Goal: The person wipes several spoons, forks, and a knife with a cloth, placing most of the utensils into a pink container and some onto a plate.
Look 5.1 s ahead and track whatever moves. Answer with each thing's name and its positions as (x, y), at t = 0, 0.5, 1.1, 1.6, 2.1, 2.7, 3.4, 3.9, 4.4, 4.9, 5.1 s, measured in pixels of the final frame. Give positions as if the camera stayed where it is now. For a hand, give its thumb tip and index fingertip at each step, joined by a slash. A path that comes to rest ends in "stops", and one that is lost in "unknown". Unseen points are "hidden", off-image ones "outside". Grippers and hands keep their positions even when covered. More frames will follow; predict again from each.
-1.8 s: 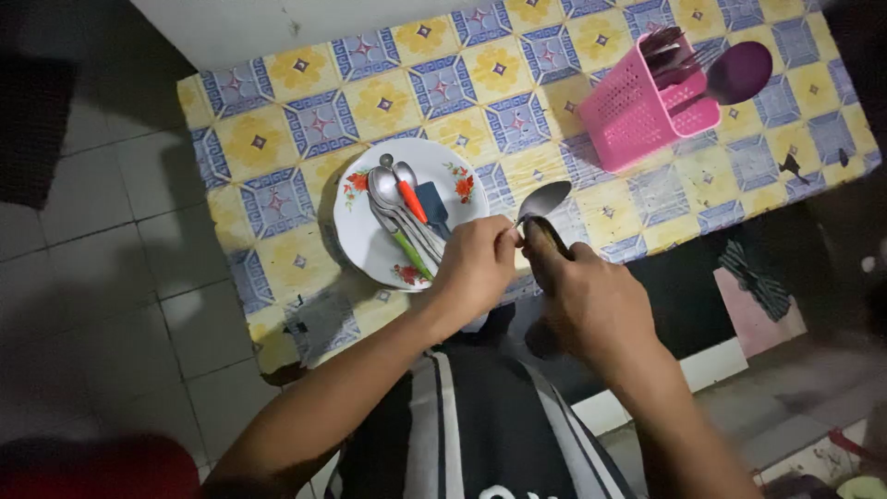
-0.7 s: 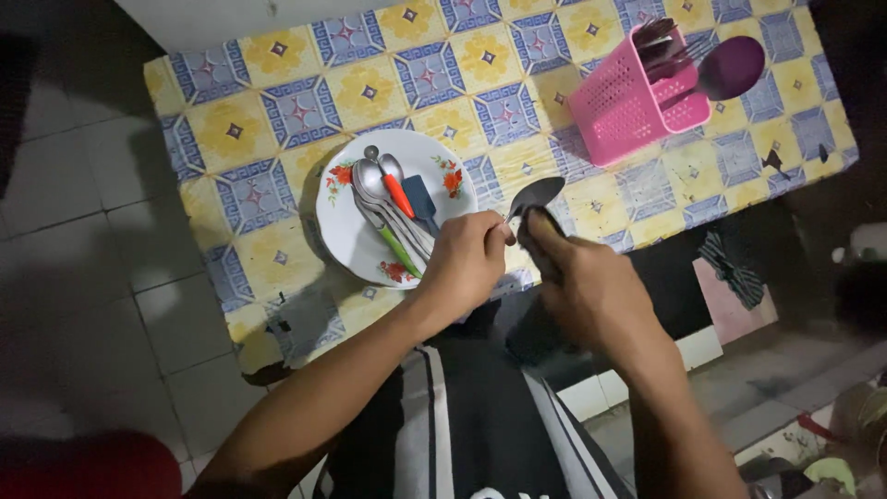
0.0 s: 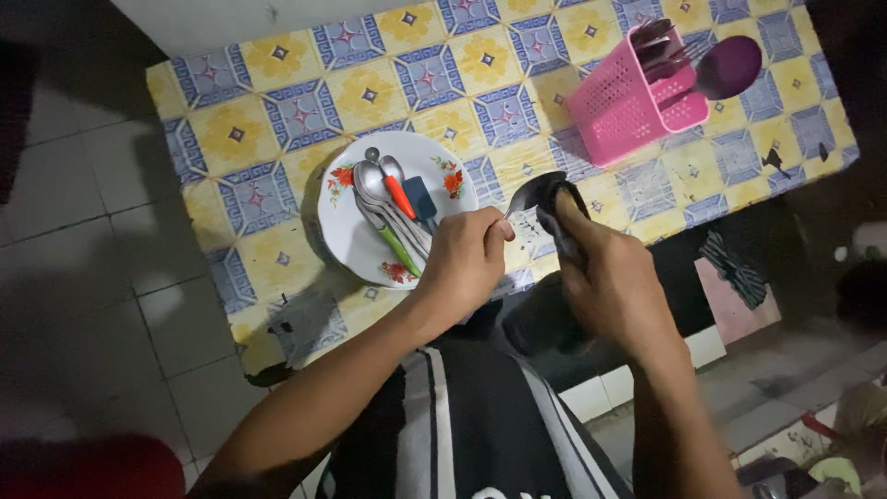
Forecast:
metal spoon: (514, 207) (516, 204) (524, 207) (533, 211) (541, 217) (535, 226) (538, 215) (533, 215) (563, 227) (550, 236) (549, 221)
dark grey cloth: (559, 261) (557, 268) (556, 264) (562, 267) (561, 276) (557, 283) (563, 268) (586, 284) (593, 279) (596, 257) (560, 270)
left hand: (502, 221)/(507, 233) (503, 220)/(508, 229) (509, 224)/(513, 234) (519, 227)/(524, 238) (530, 231)/(526, 242) (526, 240)/(528, 254) (525, 231)/(522, 242) (526, 228)/(520, 236) (551, 236)/(550, 233) (535, 245)/(534, 239) (529, 242)/(528, 237)
right hand: (567, 256)/(563, 191) (569, 250)/(567, 189) (568, 266)/(557, 209) (579, 273)/(564, 208) (573, 266)/(557, 212) (572, 266)/(549, 218) (578, 270)/(562, 208) (614, 291)/(590, 219) (612, 280)/(605, 228) (619, 259)/(610, 197) (583, 290)/(556, 232)

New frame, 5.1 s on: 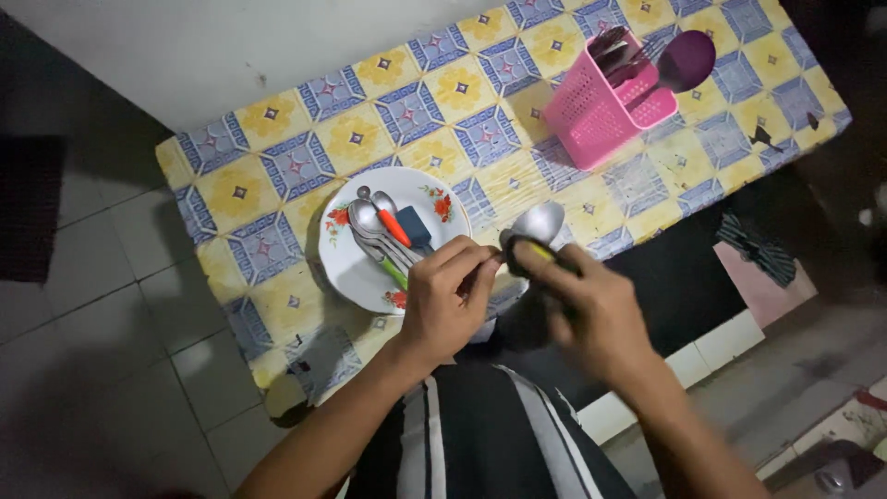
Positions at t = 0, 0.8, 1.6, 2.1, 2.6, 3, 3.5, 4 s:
metal spoon: (513, 238) (478, 246) (463, 249) (471, 251) (468, 251) (466, 258) (464, 252) (480, 257)
dark grey cloth: (532, 284) (533, 262) (495, 286) (515, 269) (529, 244) (525, 260) (498, 276) (527, 273)
left hand: (496, 260)/(495, 255) (468, 260)/(474, 263) (456, 263)/(454, 261) (465, 264)/(465, 261) (461, 262)/(463, 258) (456, 270)/(457, 267) (454, 264)/(454, 256) (466, 270)/(468, 264)
right hand: (558, 301)/(523, 248) (558, 269)/(535, 213) (528, 283)/(501, 238) (535, 292)/(520, 240) (525, 255)/(525, 214) (548, 264)/(530, 212) (529, 282)/(504, 229) (548, 269)/(542, 210)

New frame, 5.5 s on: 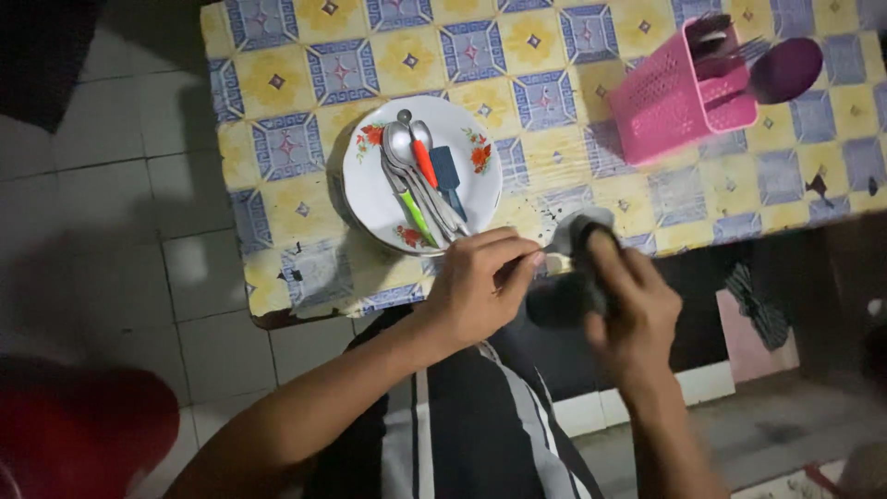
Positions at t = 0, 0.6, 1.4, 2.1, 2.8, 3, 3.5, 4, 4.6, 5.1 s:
metal spoon: (552, 245) (696, 239) (685, 256) (651, 243) (653, 241) (645, 228) (648, 219) (656, 218) (656, 205) (713, 201)
dark grey cloth: (571, 284) (675, 278) (674, 286) (697, 290) (690, 289) (705, 292) (707, 268) (689, 260) (712, 316) (650, 334)
left hand: (539, 258)/(538, 253) (678, 253)/(674, 249) (669, 267)/(662, 260) (638, 251)/(633, 279) (649, 248)/(632, 269) (635, 242)/(623, 264) (638, 232)/(631, 251) (645, 230)/(639, 261) (650, 217)/(641, 250) (739, 194)/(757, 208)
right hand: (600, 305)/(601, 233) (690, 302)/(704, 238) (708, 284)/(729, 237) (686, 316)/(690, 253) (693, 309)/(708, 232) (702, 307)/(725, 233) (705, 289)/(744, 212) (690, 279)/(695, 212) (749, 288)/(759, 235) (671, 283)/(670, 287)

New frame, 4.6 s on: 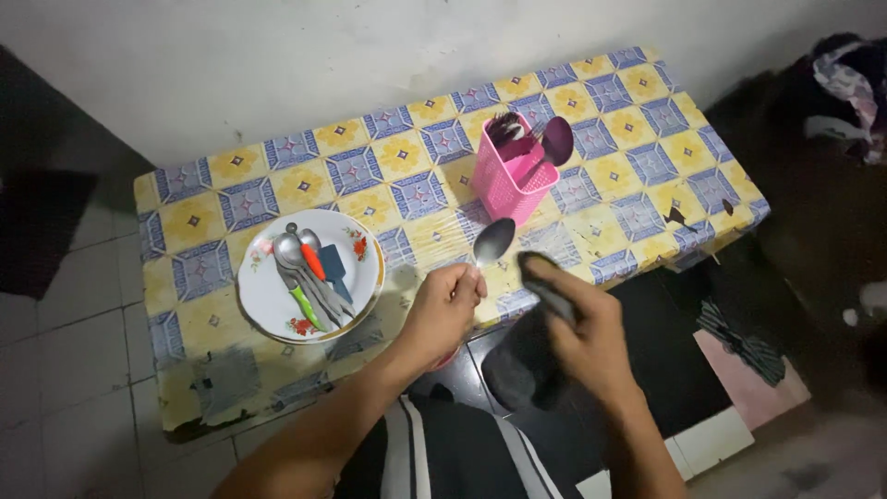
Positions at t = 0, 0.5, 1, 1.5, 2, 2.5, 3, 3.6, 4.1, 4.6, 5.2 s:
metal spoon: (480, 261) (507, 248) (523, 304) (532, 291) (496, 303) (481, 305) (486, 309) (491, 294) (490, 294) (498, 291) (507, 274)
dark grey cloth: (529, 340) (510, 374) (587, 386) (581, 311) (502, 334) (488, 345) (497, 349) (518, 322) (495, 337) (502, 338) (532, 302)
left hand: (477, 271)/(482, 300) (505, 238)/(525, 245) (498, 284)/(496, 276) (497, 297)/(493, 305) (488, 286)/(483, 298) (482, 279)/(474, 290) (482, 279)/(476, 297) (478, 284)/(473, 301) (467, 288)/(465, 306) (472, 288)/(473, 302) (472, 281)/(472, 297)
right hand: (553, 311)/(535, 265) (510, 322)/(519, 328) (576, 336)/(580, 337) (583, 297)/(614, 268) (520, 337)/(505, 286) (505, 340)/(493, 289) (513, 337)/(498, 294) (545, 314)/(530, 272) (518, 336)/(496, 292) (522, 328)/(504, 287) (551, 302)/(535, 253)

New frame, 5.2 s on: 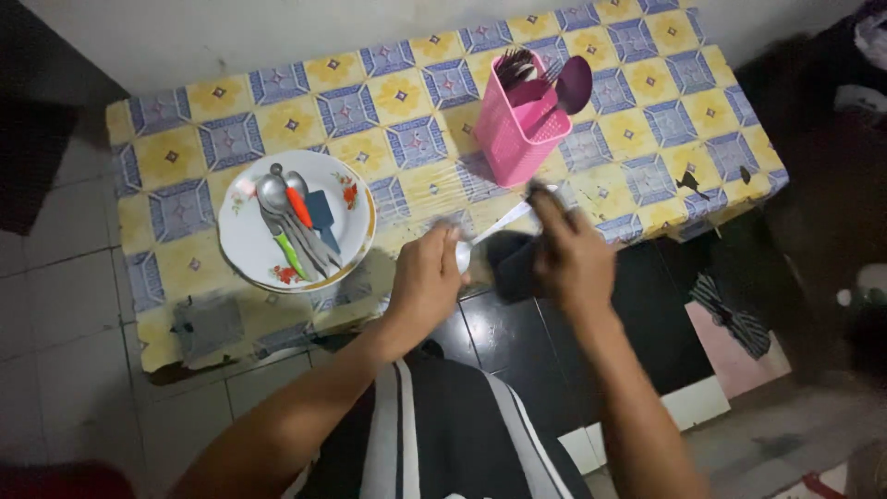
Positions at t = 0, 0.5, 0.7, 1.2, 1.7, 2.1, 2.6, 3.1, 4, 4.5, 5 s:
metal spoon: (496, 226) (506, 231) (508, 219) (514, 230) (502, 229) (478, 228) (449, 247) (424, 222) (391, 221) (382, 219) (389, 258)
dark grey cloth: (521, 258) (546, 251) (531, 271) (515, 292) (500, 290) (503, 269) (491, 261) (407, 291) (428, 266) (376, 267) (397, 305)
left hand: (458, 230)/(457, 248) (470, 234)/(466, 249) (472, 228)/(464, 239) (471, 238)/(462, 253) (463, 239)/(455, 252) (441, 233)/(435, 250) (416, 244)/(413, 258) (376, 235)/(379, 235) (362, 228)/(363, 230) (341, 220)/(345, 234) (343, 251)/(344, 262)
right hand: (541, 259)/(529, 204) (565, 243)/(564, 197) (520, 274)/(514, 221) (512, 292)/(506, 237) (502, 298)/(494, 238) (497, 267)/(493, 222) (489, 258)/(494, 216) (452, 280)/(439, 238) (448, 247)/(437, 199) (393, 293)/(369, 246) (429, 238)/(424, 232)

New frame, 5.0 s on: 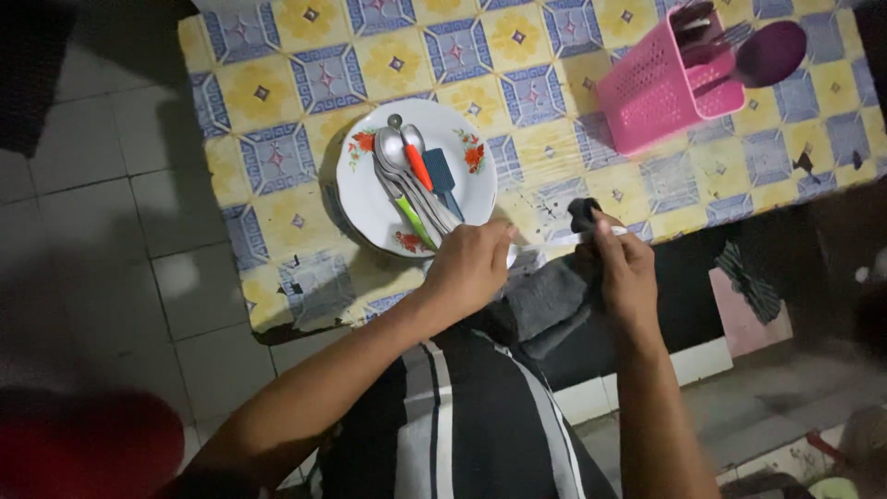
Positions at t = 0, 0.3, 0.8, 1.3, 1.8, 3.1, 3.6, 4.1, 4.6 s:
metal spoon: (554, 244) (561, 246) (550, 217) (523, 243) (522, 237) (517, 236) (518, 240) (529, 244) (521, 241)
dark grey cloth: (552, 291) (562, 290) (586, 272) (527, 282) (556, 278) (558, 276) (549, 282) (576, 283) (573, 282)
left hand: (513, 236)/(506, 245) (522, 286)/(527, 239) (508, 233)/(511, 250) (497, 234)/(483, 266) (501, 235)/(489, 266) (492, 238)/(486, 262) (496, 238)/(481, 272) (499, 240)/(485, 277) (490, 235)/(480, 271)
right hand: (601, 226)/(584, 215) (613, 221)/(598, 245) (624, 239)/(628, 222) (536, 268)/(541, 234) (555, 263)/(562, 226) (560, 257)/(565, 222) (554, 274)/(560, 239) (579, 270)/(586, 237) (580, 262)/(588, 234)

